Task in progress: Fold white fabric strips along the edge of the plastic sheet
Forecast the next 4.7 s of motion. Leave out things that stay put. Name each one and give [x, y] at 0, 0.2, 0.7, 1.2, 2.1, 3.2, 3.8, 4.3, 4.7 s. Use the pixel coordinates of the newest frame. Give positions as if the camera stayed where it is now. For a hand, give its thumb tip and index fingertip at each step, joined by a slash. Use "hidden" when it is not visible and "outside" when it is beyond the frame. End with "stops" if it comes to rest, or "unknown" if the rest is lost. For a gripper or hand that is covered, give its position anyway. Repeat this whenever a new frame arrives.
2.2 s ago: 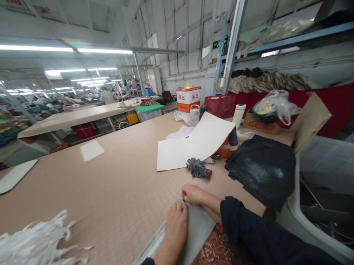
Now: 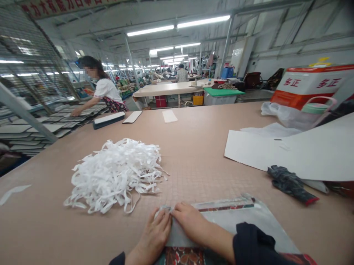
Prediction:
grey sheet with red patterned reverse: [227, 222] [221, 223] [221, 224] [223, 222] [220, 216] [222, 216] [212, 226] [215, 241] [224, 256]
left hand: [169, 227]/[174, 219] [162, 226]/[168, 219] [161, 221]/[166, 216] [169, 223]/[169, 227] [164, 219]/[168, 219] [163, 221]/[172, 213] [176, 210]/[178, 211] [185, 234]/[186, 239] [198, 253]/[197, 250]
right hand: [176, 218]/[173, 221] [173, 220]/[173, 221] [178, 213]/[175, 215] [178, 221]/[172, 215] [169, 209]/[167, 213] [171, 206]/[168, 209] [231, 207]/[226, 207] [264, 251]/[255, 246] [223, 213]/[218, 212]

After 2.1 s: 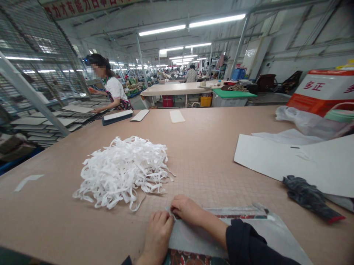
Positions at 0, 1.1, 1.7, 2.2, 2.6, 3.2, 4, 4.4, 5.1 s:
grey sheet with red patterned reverse: [230, 224] [231, 224] [220, 233] [224, 251] outside hidden hidden hidden hidden
grey sheet with red patterned reverse: hidden hidden hidden [234, 235] [234, 235] [228, 232] [216, 234] stops
left hand: [170, 221]/[174, 221] [169, 222]/[178, 215] [182, 213]/[185, 213] [192, 238]/[193, 244] [205, 260]/[205, 257] [198, 229]/[202, 223] [156, 184]/[158, 178] [145, 171]/[140, 161] [153, 185]/[147, 166]
right hand: [175, 210]/[172, 214] [177, 207]/[174, 210] [242, 215]/[236, 215] outside/[271, 262] [233, 220]/[227, 219] [252, 234]/[242, 221] [171, 172]/[169, 172] [208, 190]/[206, 192] [163, 168]/[167, 172]

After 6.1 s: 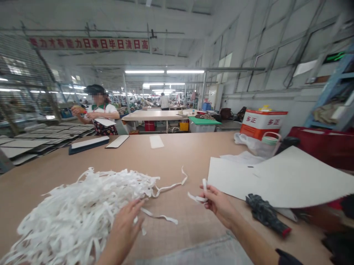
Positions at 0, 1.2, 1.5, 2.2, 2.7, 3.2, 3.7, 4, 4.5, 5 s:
white fabric strip: [201, 197] [184, 245] [173, 251] outside [185, 262] [186, 261] [189, 258] [191, 256] [200, 251] [201, 250]
left hand: [141, 218]/[143, 205] [182, 249]/[183, 260] [165, 243]/[169, 246] outside outside outside outside outside outside/[204, 262] outside/[203, 258]
right hand: [204, 192]/[202, 188] outside/[182, 260] outside [220, 257]/[217, 261] [219, 252]/[219, 260] [219, 249]/[223, 260] [219, 247]/[221, 256] [219, 247]/[221, 252] [236, 251]/[239, 259] [258, 233]/[259, 238]

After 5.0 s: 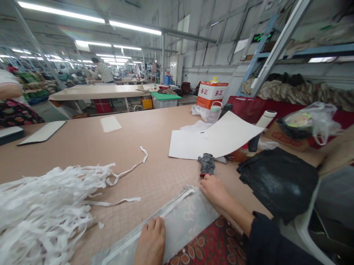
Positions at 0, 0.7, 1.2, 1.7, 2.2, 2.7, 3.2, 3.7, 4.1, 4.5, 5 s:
grey sheet with red patterned reverse: [171, 230] [171, 230] [171, 230] [171, 230] [171, 230] [171, 230] [184, 219] [183, 219] [186, 219] stops
white fabric strip: [161, 216] [162, 216] [166, 212] [166, 212] [158, 221] [163, 215] [165, 211] stops
left hand: [154, 233]/[164, 222] [156, 233]/[164, 224] [166, 229]/[169, 228] [166, 229]/[168, 229] [137, 253]/[150, 241] [148, 234]/[153, 238] [193, 194]/[191, 192] [192, 191]/[192, 192] [191, 196]/[194, 192] stops
right hand: [203, 184]/[203, 187] [194, 192]/[195, 195] [195, 191]/[194, 193] [196, 190]/[194, 191] [186, 213]/[180, 213] [198, 193]/[197, 194] [200, 190]/[198, 186] [198, 188]/[194, 183] [194, 186]/[195, 188] [194, 186]/[194, 186] [194, 184]/[193, 183]

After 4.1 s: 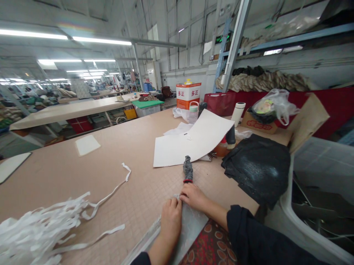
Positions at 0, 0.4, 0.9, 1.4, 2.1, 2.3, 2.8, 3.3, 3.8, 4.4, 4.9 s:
grey sheet with red patterned reverse: [182, 233] [182, 233] [182, 235] [177, 238] [157, 262] outside outside outside outside outside outside
left hand: [179, 209]/[181, 203] [178, 209]/[181, 201] [178, 208]/[181, 201] [175, 207]/[177, 206] [144, 253]/[153, 248] outside outside outside outside outside outside
right hand: [181, 197]/[182, 198] [181, 196]/[181, 196] [180, 194]/[180, 193] [183, 201]/[178, 203] [182, 215]/[176, 215] [184, 215]/[175, 216] [167, 233]/[161, 239] outside outside outside outside

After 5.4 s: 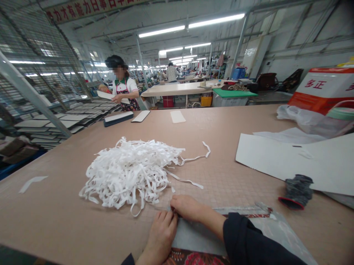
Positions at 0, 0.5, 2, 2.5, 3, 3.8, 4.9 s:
grey sheet with red patterned reverse: [205, 238] [234, 225] [221, 226] [235, 248] hidden hidden hidden
grey sheet with red patterned reverse: hidden hidden hidden [228, 227] [228, 227] [241, 230] [260, 241]
white fabric strip: [201, 157] [201, 157] [201, 157] [201, 157] [201, 157] [201, 157] [218, 171]
left hand: [174, 222]/[180, 216] [173, 222]/[179, 215] [180, 215]/[182, 213] [193, 233]/[195, 237] unknown
right hand: [175, 209]/[173, 210] [179, 213]/[177, 217] [250, 215]/[244, 214] outside/[278, 255] [234, 216]/[230, 216] [246, 206]/[238, 200] [225, 176]/[228, 175]

